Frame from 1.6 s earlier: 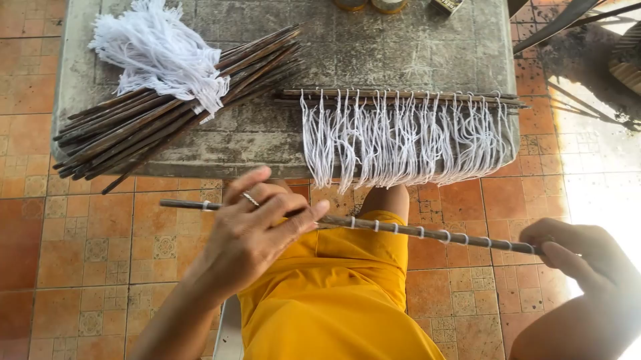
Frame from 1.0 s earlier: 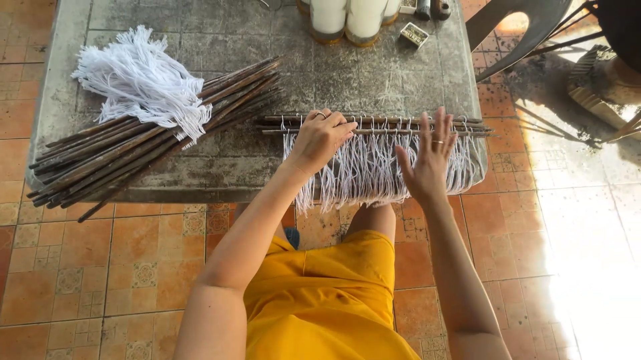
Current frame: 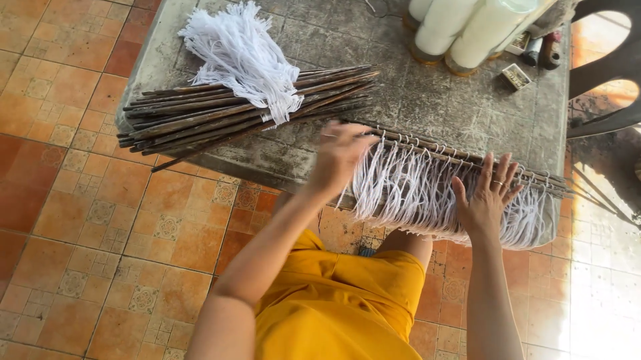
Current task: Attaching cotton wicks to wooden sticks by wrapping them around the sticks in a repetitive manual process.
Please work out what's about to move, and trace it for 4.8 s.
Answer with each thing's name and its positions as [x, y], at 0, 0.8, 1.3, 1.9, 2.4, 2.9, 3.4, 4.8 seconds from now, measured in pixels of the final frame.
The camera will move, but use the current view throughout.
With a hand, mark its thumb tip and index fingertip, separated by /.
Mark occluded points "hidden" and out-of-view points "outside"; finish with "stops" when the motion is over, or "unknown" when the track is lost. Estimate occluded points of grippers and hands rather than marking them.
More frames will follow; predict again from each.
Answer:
wooden stick with white cotton wicks: hidden [209, 120] [191, 109] [251, 114] [250, 122] [261, 134] [269, 151] [302, 170]
left hand: [366, 145]/[374, 141] [214, 127]/[209, 117] [345, 211]/[365, 185] [339, 236]/[335, 236] [359, 206]/[364, 204] [340, 190]/[348, 192] [371, 224]/[367, 185] [323, 192]/[323, 169]
right hand: [450, 179]/[490, 153] [325, 125]/[323, 116] [371, 208]/[361, 195] [384, 212]/[384, 201] [384, 214]/[382, 205] [384, 212]/[380, 205] [379, 217]/[377, 217] [403, 237]/[399, 231]

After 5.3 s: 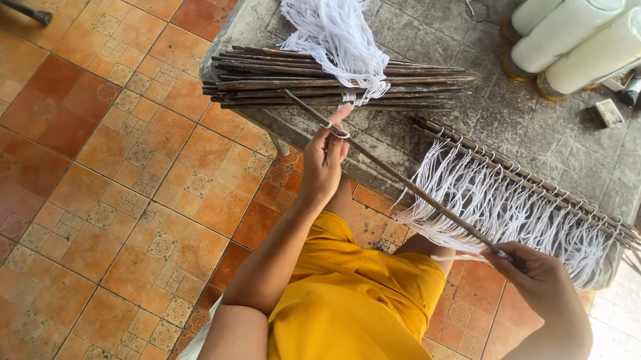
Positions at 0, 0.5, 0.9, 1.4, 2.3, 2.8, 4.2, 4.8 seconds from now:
wooden stick with white cotton wicks: [396, 175] [411, 187] [414, 162] [381, 157] [353, 126] [361, 114] [366, 113] [345, 116]
left hand: [340, 134]/[351, 120] [327, 127]/[343, 112] [344, 192]/[350, 201] [308, 111]/[301, 86] [446, 233]/[448, 228] [442, 229]/[442, 223] [425, 206]/[435, 212] [428, 212]/[430, 213]
right hand: [491, 261]/[484, 256] [501, 271]/[496, 266] [504, 264]/[500, 254] [473, 255]/[472, 247] [452, 241]/[451, 232] [451, 229]/[451, 223] [442, 217]/[439, 208] [434, 218]/[431, 211]

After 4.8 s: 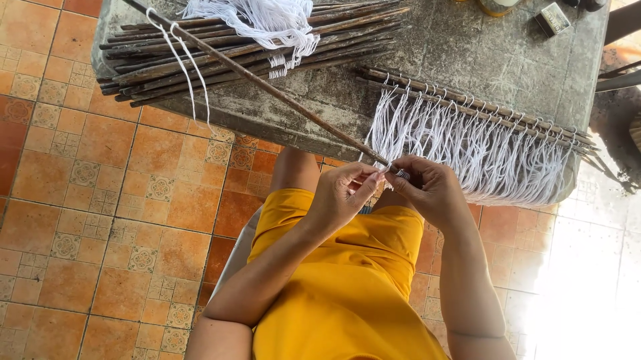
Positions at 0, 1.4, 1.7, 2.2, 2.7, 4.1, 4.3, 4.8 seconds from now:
wooden stick with white cotton wicks: [268, 87] [279, 92] [286, 107] [285, 104] [290, 109] [276, 96] stops
left hand: [381, 175]/[383, 175] [390, 186]/[392, 182] [292, 127]/[309, 135] [275, 136]/[284, 138] [276, 118]/[288, 114] [361, 173]/[367, 170] [286, 130]/[297, 130] [278, 141]/[286, 137]
right hand: [390, 178]/[385, 171] [399, 185]/[395, 181] [406, 192]/[402, 189] [405, 194]/[401, 188] [408, 198]/[404, 190] [396, 188]/[393, 180] [400, 188]/[399, 182] [397, 187]/[394, 183]

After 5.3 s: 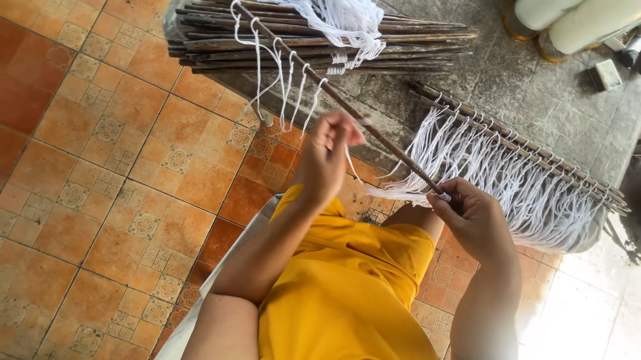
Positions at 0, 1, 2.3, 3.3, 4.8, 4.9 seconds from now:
wooden stick with white cotton wicks: [340, 100] [335, 100] [337, 100] [359, 93] [379, 84] [378, 91]
left hand: [345, 125]/[353, 129] [384, 166]/[388, 169] [334, 136]/[342, 134] [371, 132]/[379, 135] [354, 170]/[364, 163] [336, 186]/[338, 183]
right hand: [433, 205]/[434, 203] [428, 202]/[427, 197] [433, 203]/[432, 193] [439, 201]/[442, 195] [451, 190]/[454, 186] [451, 194]/[456, 187]

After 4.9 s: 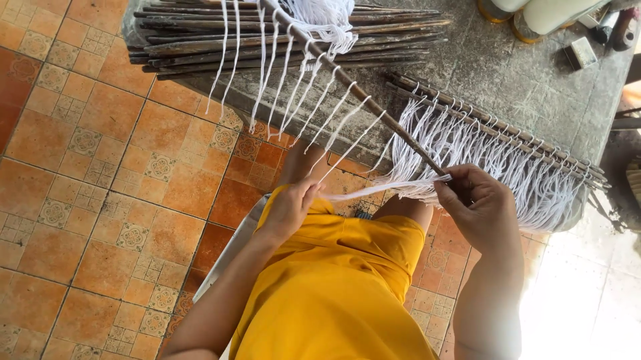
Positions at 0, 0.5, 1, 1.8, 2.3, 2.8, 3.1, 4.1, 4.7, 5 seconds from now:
wooden stick with white cotton wicks: [353, 87] [313, 94] [321, 91] [333, 87] [317, 98] [302, 86] [287, 72] [301, 121] [333, 123] [345, 130]
left hand: [320, 186]/[322, 183] [407, 189]/[408, 186] [342, 158]/[348, 144] [398, 177]/[400, 176] [402, 185]/[399, 173] [392, 185]/[380, 188] [334, 212]/[322, 215] [386, 178]/[391, 166] [269, 160]/[277, 151] [271, 138]/[258, 106]
right hand: [434, 188]/[439, 180] [426, 200]/[424, 190] [427, 189]/[425, 180] [424, 184]/[425, 179] [415, 188]/[417, 184] [423, 180]/[422, 163] [468, 163]/[458, 160] [478, 184]/[467, 181] [483, 177]/[476, 176] [479, 185]/[471, 182]

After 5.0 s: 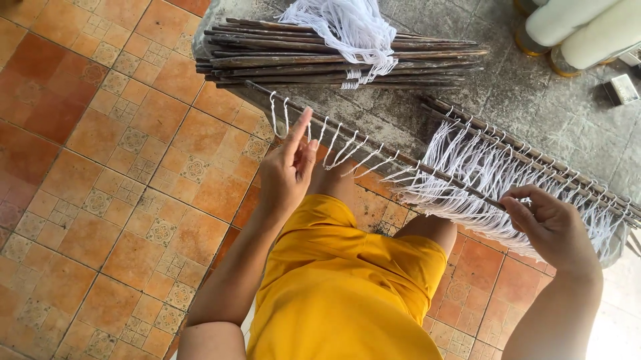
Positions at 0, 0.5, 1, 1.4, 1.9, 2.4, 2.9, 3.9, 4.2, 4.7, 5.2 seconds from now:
wooden stick with white cotton wicks: [379, 146] [375, 148] [377, 149] [382, 151] [398, 157] [432, 176] [565, 261] [558, 160] stops
left hand: [314, 145]/[307, 116] [317, 152]/[308, 122] [345, 167]/[338, 132] [379, 185]/[379, 150] [441, 221]/[458, 186] [506, 246]/[528, 234] [516, 237]/[541, 233] [534, 154]/[548, 144] [532, 155]/[546, 144] [535, 154]/[551, 143] [538, 155]/[552, 144]
right hand: [508, 208]/[501, 204] [503, 207]/[497, 206] [503, 211]/[497, 210] [505, 213]/[500, 217] [525, 227]/[518, 231] [564, 258]/[554, 264] outside outside [627, 277]/[599, 270] [599, 265]/[632, 266] outside

